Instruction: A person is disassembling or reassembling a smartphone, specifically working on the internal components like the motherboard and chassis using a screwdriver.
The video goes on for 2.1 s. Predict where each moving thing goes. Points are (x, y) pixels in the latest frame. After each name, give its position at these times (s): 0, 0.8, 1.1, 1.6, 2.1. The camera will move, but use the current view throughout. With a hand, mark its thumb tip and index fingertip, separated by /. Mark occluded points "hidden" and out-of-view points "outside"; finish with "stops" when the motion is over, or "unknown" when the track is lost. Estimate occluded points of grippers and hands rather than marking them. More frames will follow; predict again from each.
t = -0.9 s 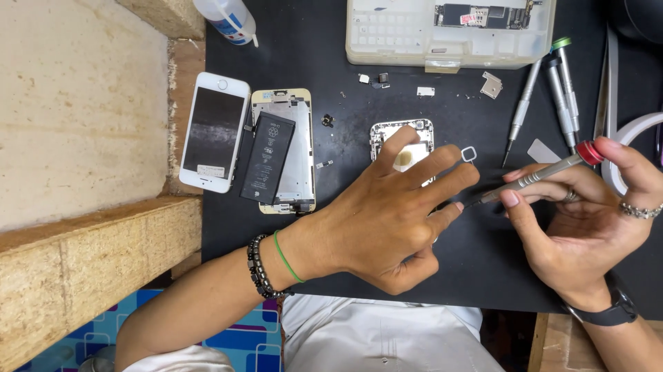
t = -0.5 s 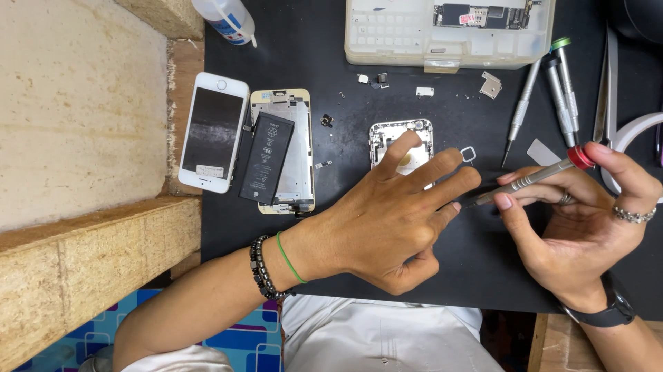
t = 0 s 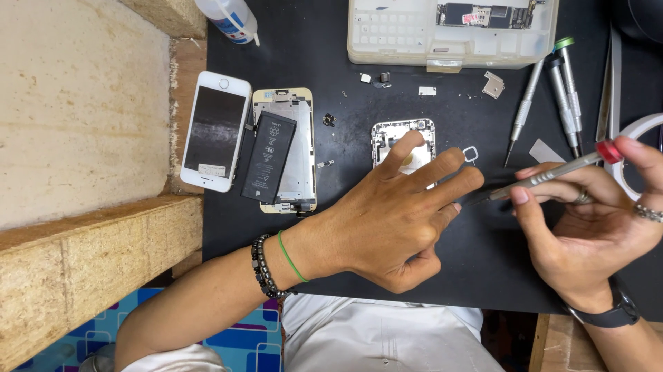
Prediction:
silver screwdriver with red cap: (551, 175) (579, 165) (576, 168) (577, 167) (591, 164)
left hand: (428, 242)/(427, 215) (428, 257)/(430, 206) (434, 254)/(431, 210) (434, 255)/(434, 221) (435, 249)/(436, 229)
right hand: (517, 181)/(615, 142) (538, 169)/(564, 180) (535, 168)/(619, 153) (537, 169)/(657, 139) (553, 163)/outside

